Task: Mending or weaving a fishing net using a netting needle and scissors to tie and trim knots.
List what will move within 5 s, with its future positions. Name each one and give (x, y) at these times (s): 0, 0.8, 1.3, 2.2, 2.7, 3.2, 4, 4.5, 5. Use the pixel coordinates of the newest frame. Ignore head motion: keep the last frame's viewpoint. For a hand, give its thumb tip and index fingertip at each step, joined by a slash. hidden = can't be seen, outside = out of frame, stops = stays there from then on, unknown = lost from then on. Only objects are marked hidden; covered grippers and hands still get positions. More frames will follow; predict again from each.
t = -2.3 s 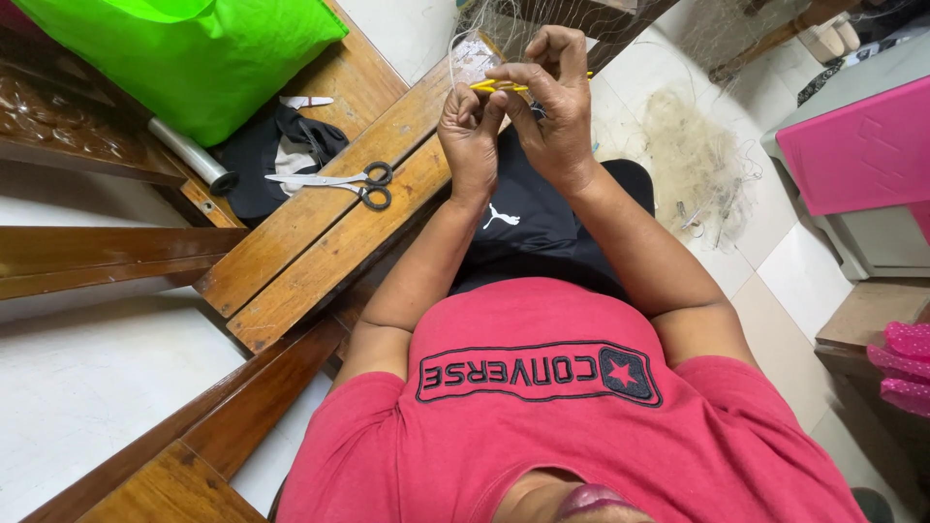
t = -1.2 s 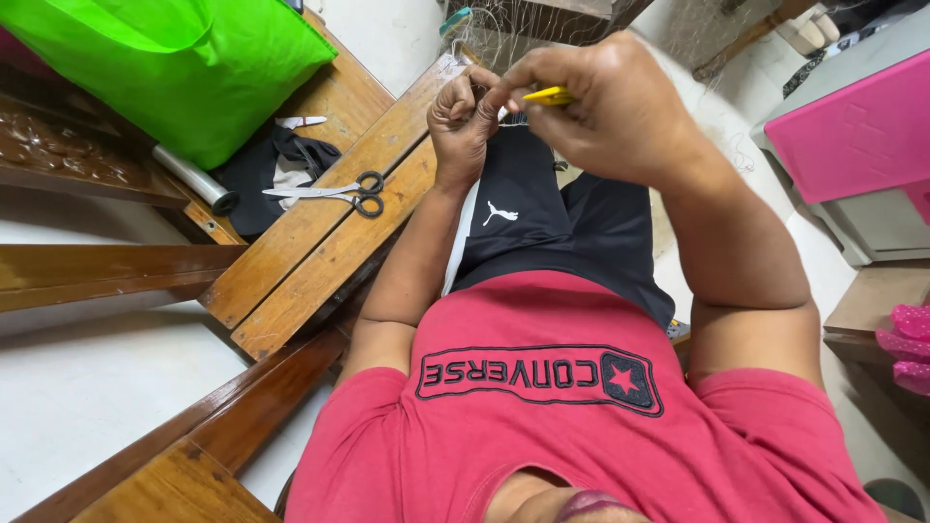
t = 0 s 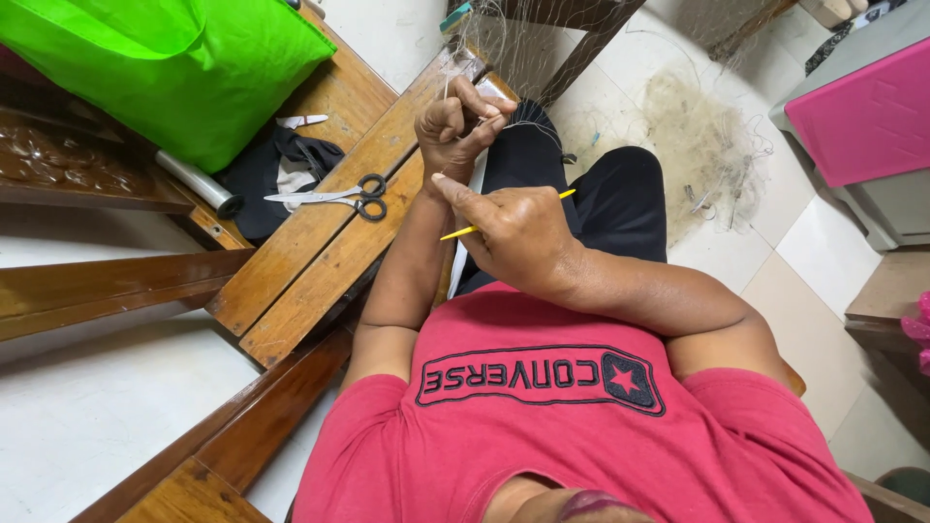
yellow netting needle: (506, 215) (520, 202) (587, 45) (512, 88) (498, 196) (566, 174) (555, 202) (572, 194) (581, 193)
clear nylon fishing net: (509, 44) (514, 42) (498, 29) (510, 11) (516, 35) (519, 42) (510, 38) (484, 35) (485, 37)
left hand: (500, 119)/(451, 141) (492, 107)/(463, 127) (479, 92)/(469, 113) (480, 96)/(470, 114) (491, 84)/(478, 106) (482, 85)/(476, 103) (460, 83)/(460, 85) (411, 105)/(428, 120) (400, 110)/(411, 126)
right hand: (471, 215)/(440, 179) (484, 204)/(446, 170) (523, 38)/(533, 28) (479, 100)/(472, 82) (512, 219)/(499, 217) (539, 177)/(532, 157) (535, 196)/(526, 195) (567, 197)/(551, 189) (578, 195)/(559, 188)

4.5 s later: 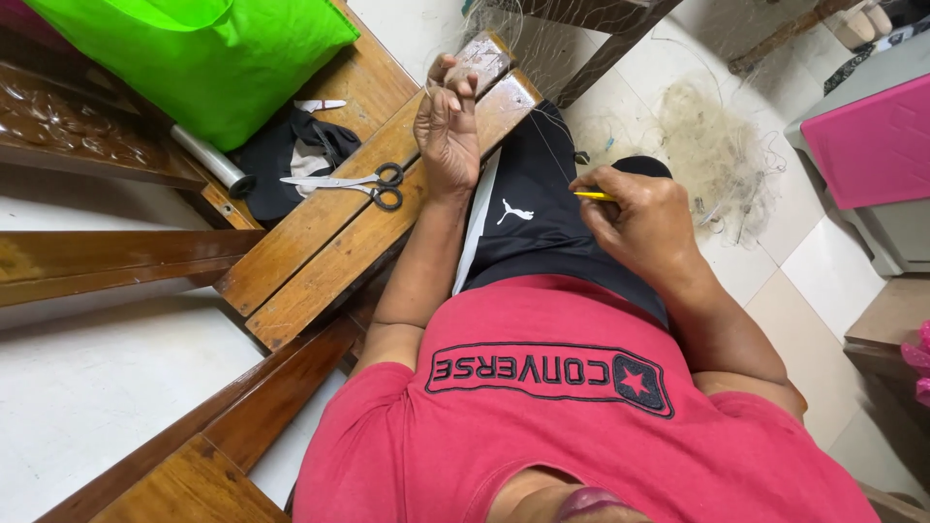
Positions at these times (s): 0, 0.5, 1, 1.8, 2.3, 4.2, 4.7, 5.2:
yellow netting needle: (597, 196) (606, 195) (586, 151) (539, 83) (528, 91) hidden hidden (498, 39)
clear nylon fishing net: (520, 29) (521, 32) (522, 34) (501, 31) (496, 32) (446, 44) (453, 42) (452, 41)
left hand: (440, 95)/(456, 112) (428, 100)/(438, 117) (442, 104)/(462, 122) (441, 103)/(461, 106) (446, 103)/(463, 97) (433, 97)/(382, 65) (437, 88)/(386, 62) (445, 85)/(400, 59)
right hand: (591, 198)/(576, 189) (604, 197)/(584, 189) (589, 152)/(577, 116) (505, 86)/(502, 83) (492, 101)/(506, 94) unknown

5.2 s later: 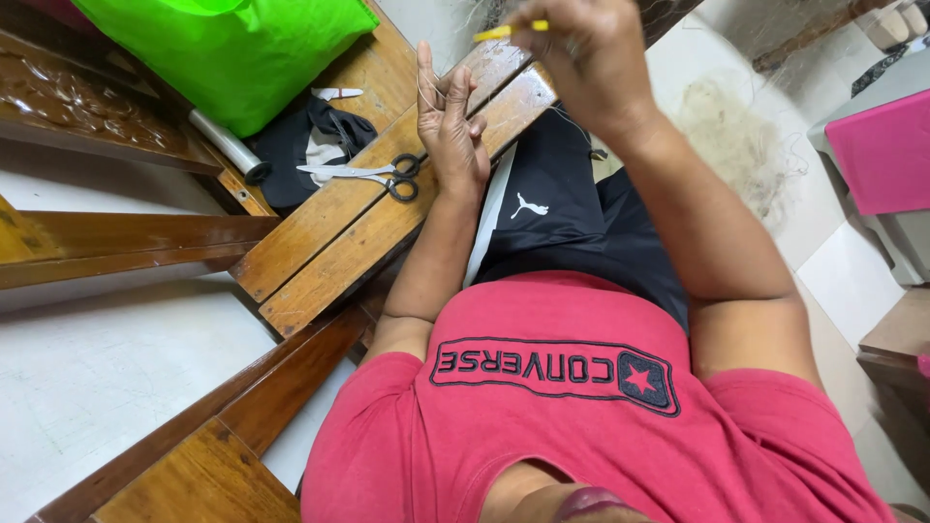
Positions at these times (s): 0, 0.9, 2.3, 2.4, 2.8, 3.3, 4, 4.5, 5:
yellow netting needle: (520, 28) (480, 83) (525, 208) (526, 205) (529, 206) (586, 88) (549, 97) stops
clear nylon fishing net: (472, 29) (484, 39) (522, 33) (524, 32) (523, 31) (531, 28) (517, 36) stops
left hand: (463, 74)/(419, 46) (485, 89)/(442, 50) (476, 93)/(447, 52) (475, 94)/(446, 53) (497, 104)/(446, 54) (506, 89)/(449, 46) (499, 82)/(463, 43) (505, 82)/(500, 45) (497, 84)/(500, 49)
right hand: (513, 42)/(517, 39) (486, 80)/(484, 66) (512, 205)/(495, 168) (513, 204)/(495, 166) (514, 203)/(497, 167) (548, 82)/(535, 45) (511, 76)/(519, 75) (534, 58)/(533, 86) (535, 56)/(536, 86)

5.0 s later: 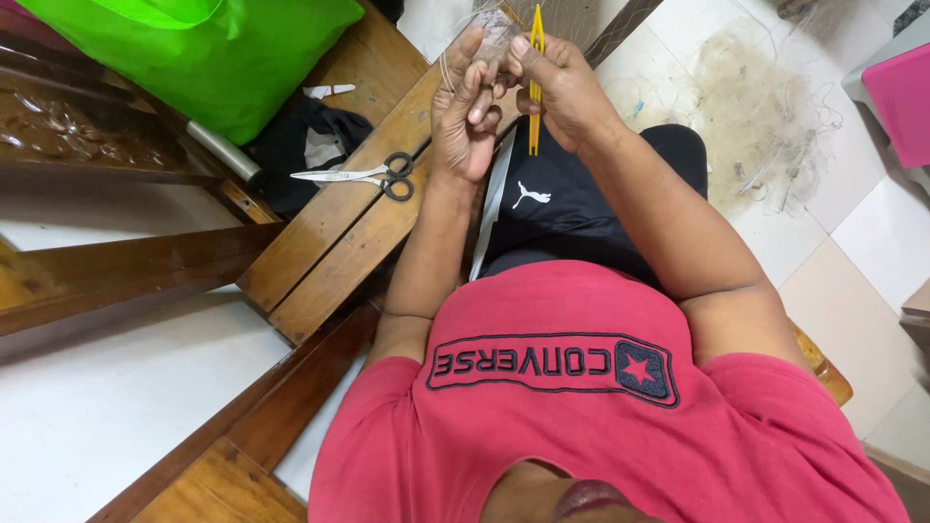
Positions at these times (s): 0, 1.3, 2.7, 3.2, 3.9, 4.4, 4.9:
yellow netting needle: (535, 80) (595, 34) (528, 77) (567, 164) (560, 158) (670, 197) (510, 266)
clear nylon fishing net: (498, 22) (492, 21) (505, 9) (511, 21) (527, 32) (513, 31) (517, 34)
left hand: (478, 72)/(479, 33) (477, 98)/(457, 41) (484, 93)/(465, 48) (488, 82)/(462, 40) (502, 85)/(460, 32) (476, 69)/(431, 27) (503, 101)/(441, 42)
right hand: (512, 40)/(516, 72) (538, 54)/(534, 80) (495, 81)/(494, 51) (586, 154)/(582, 152) (520, 160)/(517, 158) (702, 207)/(650, 172) (493, 300)/(457, 294)

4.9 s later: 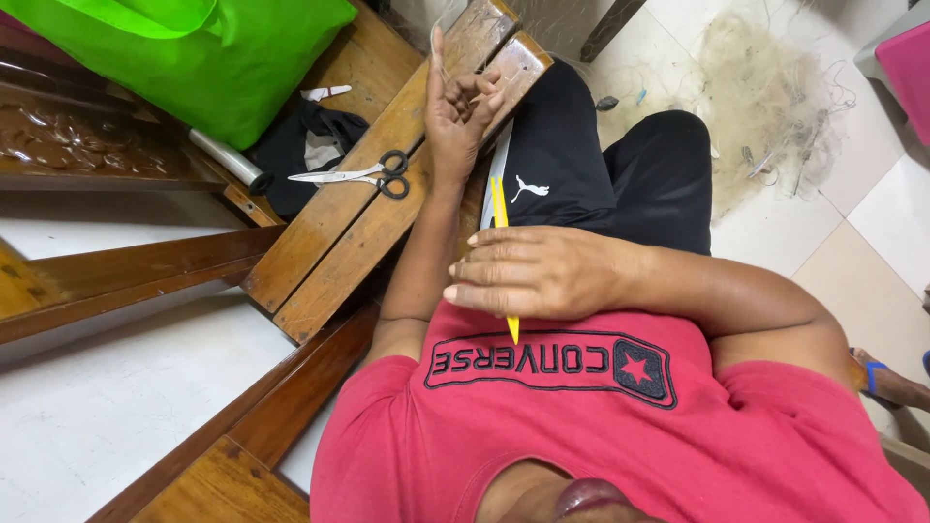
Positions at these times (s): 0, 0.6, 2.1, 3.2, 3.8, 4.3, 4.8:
yellow netting needle: (506, 259) (559, 65) (499, 113) (582, 64) (575, 20) (543, 45) (477, 130)
clear nylon fishing net: (509, 22) (500, 11) (491, 27) (514, 17) (504, 2) (497, 9) (518, 5)
left hand: (497, 92)/(432, 34) (458, 94)/(421, 51) (483, 107)/(447, 56) (485, 92)/(418, 40) (462, 68)/(423, 29) (468, 73)/(434, 30) (481, 69)/(445, 28)
right hand: (489, 294)/(452, 288) (522, 68)/(506, 56) (492, 104)/(496, 99) (573, 64)/(577, 69) (518, 26)/outside (498, 42)/(504, 33) (480, 152)/(470, 148)

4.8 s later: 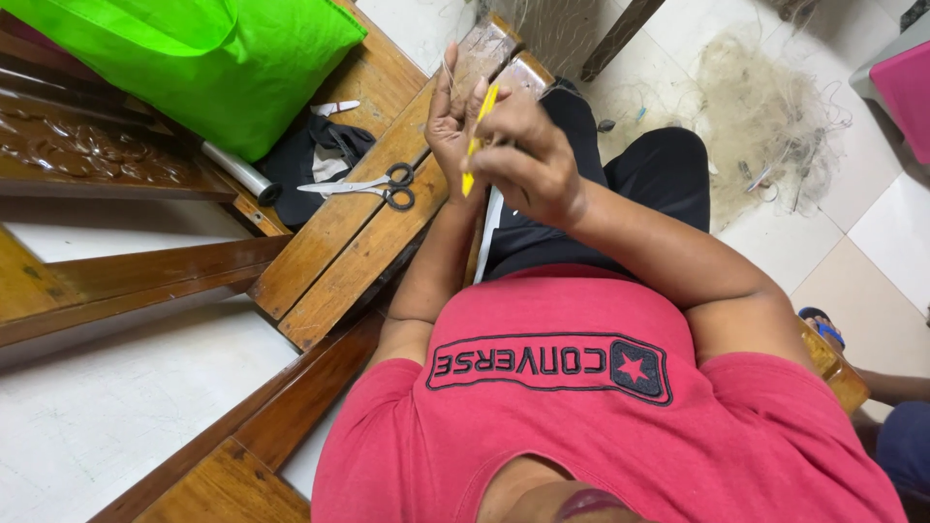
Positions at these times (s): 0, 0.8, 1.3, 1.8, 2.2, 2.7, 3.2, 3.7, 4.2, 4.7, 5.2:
yellow netting needle: (478, 139) (551, 195) (495, 155) (484, 164) (462, 160) (383, 176) (376, 175) (372, 191) (362, 193) stops
black-handled scissors: (366, 187) (366, 187) (366, 187) (366, 187) (366, 187) (416, 172) (414, 169) (492, 130) (498, 74) (492, 56) (492, 54)
left hand: (482, 85)/(449, 47) (487, 85)/(438, 45) (471, 112)/(473, 74) (477, 151)/(496, 150) (463, 163)/(487, 167) (373, 165)/(408, 183) (366, 165)/(395, 182) (360, 181)/(391, 196) (344, 184)/(377, 199) stops
right hand: (481, 160)/(472, 157) (523, 195)/(519, 197) (503, 182)/(478, 152) (496, 146)/(481, 129) (441, 153)/(430, 143) (423, 174)/(426, 165) (436, 160)/(439, 156) (518, 164)/(528, 154) (540, 105)/(530, 122) (517, 89)/(521, 101) (515, 86)/(524, 98)

